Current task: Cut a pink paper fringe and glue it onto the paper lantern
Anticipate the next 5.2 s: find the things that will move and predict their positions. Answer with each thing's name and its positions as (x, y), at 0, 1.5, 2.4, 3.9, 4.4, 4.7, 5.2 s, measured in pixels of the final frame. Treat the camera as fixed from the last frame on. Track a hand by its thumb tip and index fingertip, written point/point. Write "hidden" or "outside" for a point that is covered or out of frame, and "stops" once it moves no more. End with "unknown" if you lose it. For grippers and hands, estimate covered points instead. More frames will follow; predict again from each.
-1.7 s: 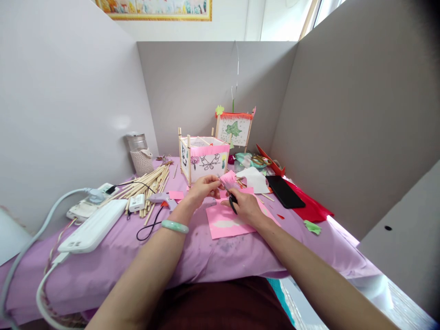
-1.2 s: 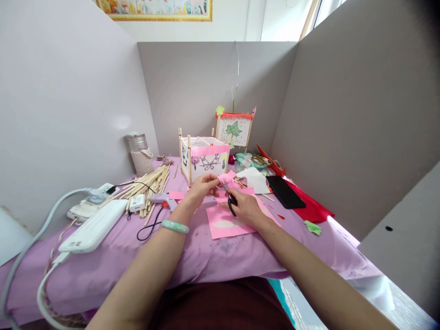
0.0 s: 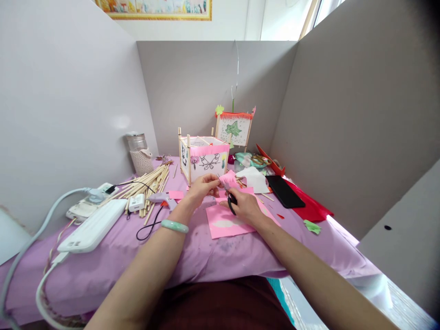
left hand: (223, 181)/(219, 183) (221, 178)/(217, 180) (220, 179)/(217, 180) (221, 180)/(218, 182) (222, 180)/(218, 182) (221, 181)/(218, 183) (219, 172)/(219, 176)

